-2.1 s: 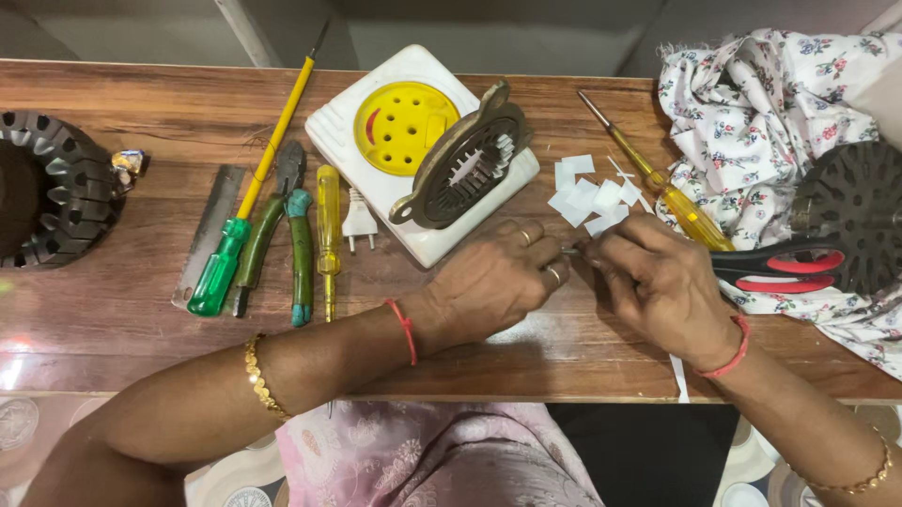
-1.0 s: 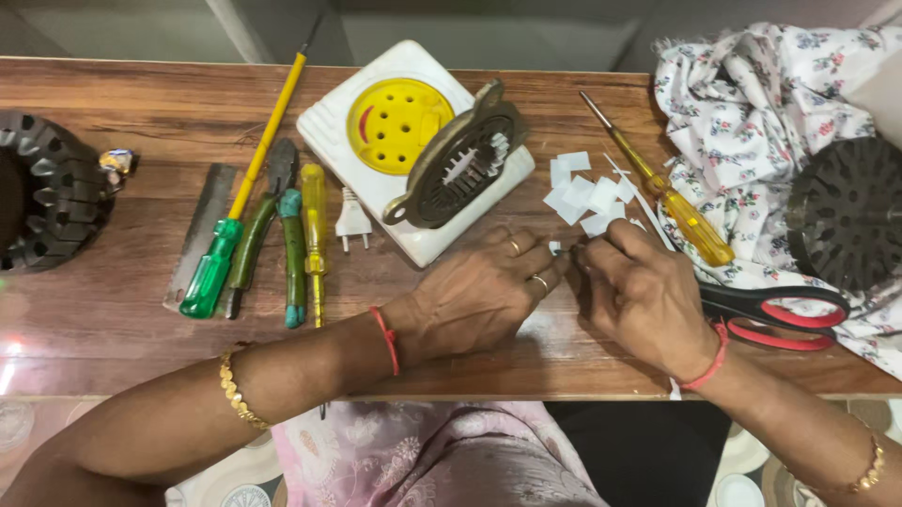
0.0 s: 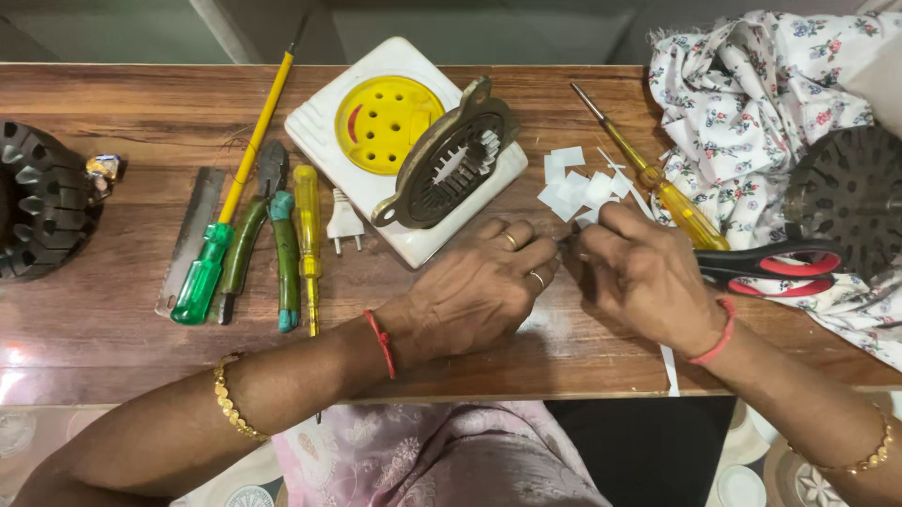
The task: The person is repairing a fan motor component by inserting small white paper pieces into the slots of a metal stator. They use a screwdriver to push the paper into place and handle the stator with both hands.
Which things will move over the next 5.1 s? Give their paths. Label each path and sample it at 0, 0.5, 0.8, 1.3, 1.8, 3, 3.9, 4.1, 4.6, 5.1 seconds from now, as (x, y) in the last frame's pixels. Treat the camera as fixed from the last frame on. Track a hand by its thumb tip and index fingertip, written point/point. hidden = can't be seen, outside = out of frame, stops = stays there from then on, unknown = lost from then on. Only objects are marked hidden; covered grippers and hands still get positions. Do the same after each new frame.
scissors with red and black handles: (723, 265) (719, 283) (720, 287) (720, 296) (733, 281) (732, 280) (736, 272) (731, 270) (734, 268) (763, 273)
left hand: (522, 299)/(550, 261) (521, 304)/(535, 280) (520, 307)/(539, 274) (535, 301)/(543, 277) (536, 292)/(557, 251) (540, 294)/(555, 222) (542, 299)/(558, 223) (543, 298)/(549, 223) (541, 302)/(561, 224) (524, 270)/(556, 184)
right hand: (596, 266)/(587, 253) (595, 258)/(582, 243) (598, 256)/(580, 244) (596, 256)/(587, 246) (596, 255)/(590, 250) (605, 270)/(588, 256) (596, 277)/(589, 259) (600, 281)/(593, 261) (612, 278)/(597, 261) (569, 248)/(570, 214)

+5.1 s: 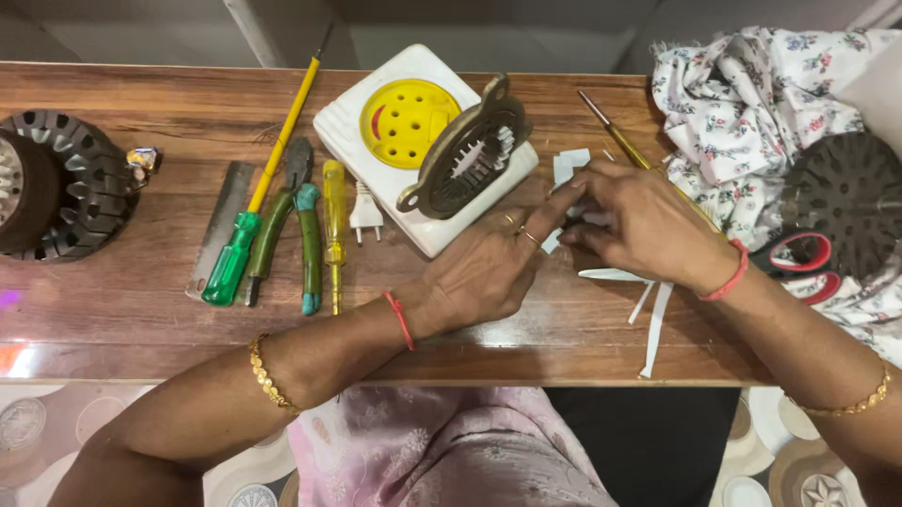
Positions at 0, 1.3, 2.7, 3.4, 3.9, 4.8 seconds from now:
left hand: (530, 260)/(561, 177) (540, 237)/(552, 174) (553, 245)/(556, 245) (547, 248)/(551, 254) (548, 245)/(551, 250) (548, 239)/(556, 243)
right hand: (573, 239)/(574, 207) (571, 244)/(563, 238) (571, 243)/(576, 239) (566, 254)/(574, 251) (566, 250)/(573, 249) (572, 249)/(578, 244)

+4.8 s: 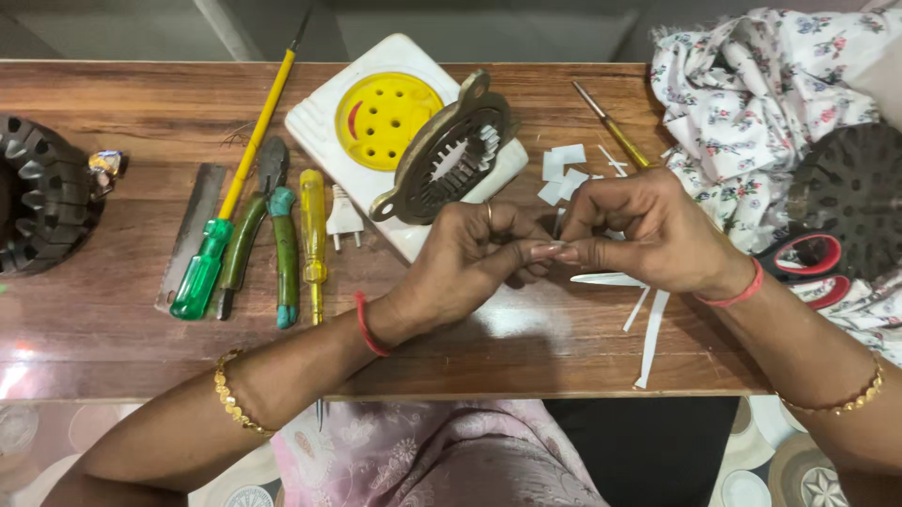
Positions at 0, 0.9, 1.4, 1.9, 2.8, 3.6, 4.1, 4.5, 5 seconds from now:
scissors with red and black handles: (768, 266) (768, 266) (768, 266) (768, 266) (768, 266) (768, 266) (768, 266) (771, 278) (732, 278)
small white paper piece: (555, 245) (553, 255) (552, 265) (551, 266) (541, 249) (536, 263) (541, 272) (539, 271) (546, 271)
left hand: (540, 248)/(549, 251) (549, 259)/(544, 265) (537, 256)/(530, 256) (541, 256)/(525, 262) (522, 243)/(536, 232) (524, 244)/(539, 222) (530, 256)/(542, 243) (521, 258)/(545, 243) (553, 369)/(548, 297)
right hand: (566, 257)/(573, 252) (560, 267)/(568, 263) (560, 279)/(564, 267) (561, 272)/(564, 263) (565, 250)/(561, 245) (549, 256)/(566, 251) (578, 277)/(593, 271) (621, 286)/(612, 261) (615, 285)/(591, 254)

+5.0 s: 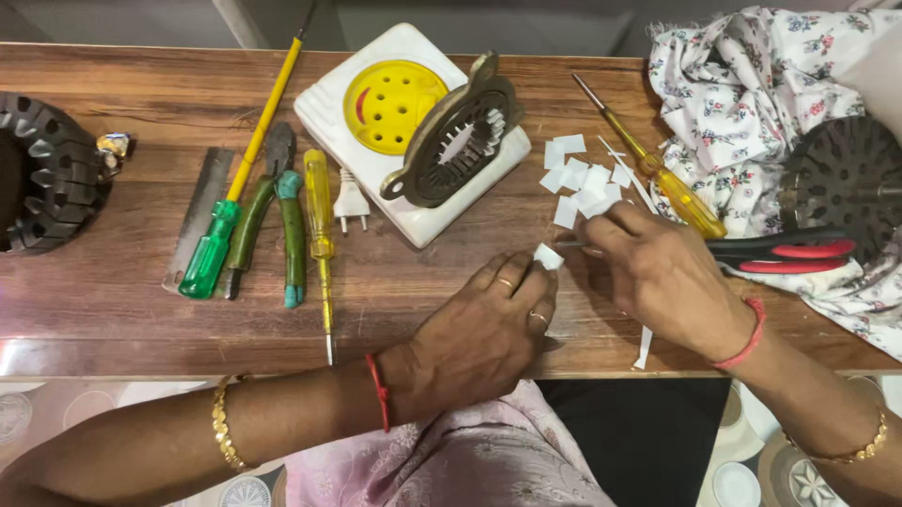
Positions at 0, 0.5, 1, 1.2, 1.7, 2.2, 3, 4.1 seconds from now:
scissors with red and black handles: (733, 252) (737, 264) (739, 262) (734, 259) (723, 263) (721, 268) (721, 269) (727, 281)
small white paper piece: (548, 256) (548, 236) (555, 238) stops
left hand: (554, 352)/(550, 282) (546, 326)/(538, 268) (546, 314)/(538, 251) (548, 316)/(544, 252) (543, 310)/(550, 254) (529, 317)/(535, 278) (538, 317)/(547, 274) (547, 342)/(524, 321)
right hand: (614, 271)/(591, 241) (610, 254)/(595, 239) (602, 256)/(593, 243) (596, 254)/(594, 238) (594, 257)/(590, 239) (596, 264)/(586, 246) (584, 254)/(585, 245) (594, 257)/(586, 245)

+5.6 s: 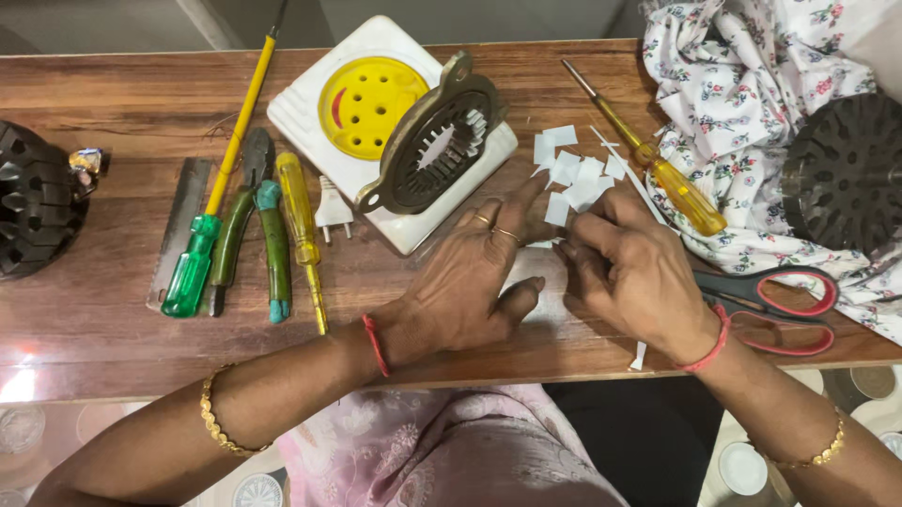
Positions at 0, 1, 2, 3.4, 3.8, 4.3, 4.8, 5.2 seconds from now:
scissors with red and black handles: (716, 292) (740, 259) stops
small white paper piece: (540, 244) (548, 245) (523, 248) (534, 213) (540, 214) (543, 213) (538, 215) (535, 216)
left hand: (523, 288)/(533, 171) (526, 288)/(541, 223) (518, 264)/(529, 175) (538, 233)/(540, 211) (516, 228)/(542, 204) (518, 221)/(532, 209) (521, 224)/(535, 217) (527, 224)/(530, 223)
right hand: (574, 252)/(574, 238) (581, 260)/(580, 252) (553, 258)/(557, 223) (560, 220)/(565, 212) (565, 220)/(561, 203) (563, 227)/(561, 216) (561, 219)/(560, 210) (545, 239)/(546, 204)

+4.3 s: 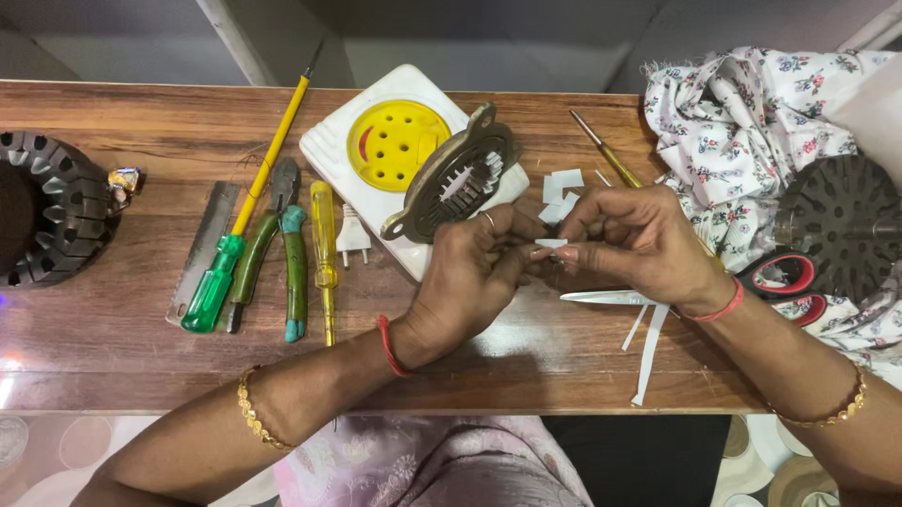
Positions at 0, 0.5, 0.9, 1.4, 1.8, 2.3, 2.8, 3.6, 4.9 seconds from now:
small white paper piece: (551, 244) (546, 245) (544, 246) (545, 241) (545, 241) (546, 256) (547, 253) (547, 263) (553, 268)
left hand: (528, 250)/(540, 240) (531, 253)/(543, 247) (536, 253)/(538, 252) (538, 251)/(532, 251) (532, 251)/(538, 249) (533, 252)/(532, 251) (533, 251)/(529, 250) (527, 264)/(535, 260) (534, 272)/(536, 263)
right hand: (568, 257)/(568, 248) (568, 250)/(566, 242) (552, 268)/(554, 235) (553, 259)/(558, 234) (563, 250)/(559, 243) (567, 261)/(564, 254) (554, 281)/(564, 251) (560, 272)/(558, 255) (569, 276)/(574, 269)

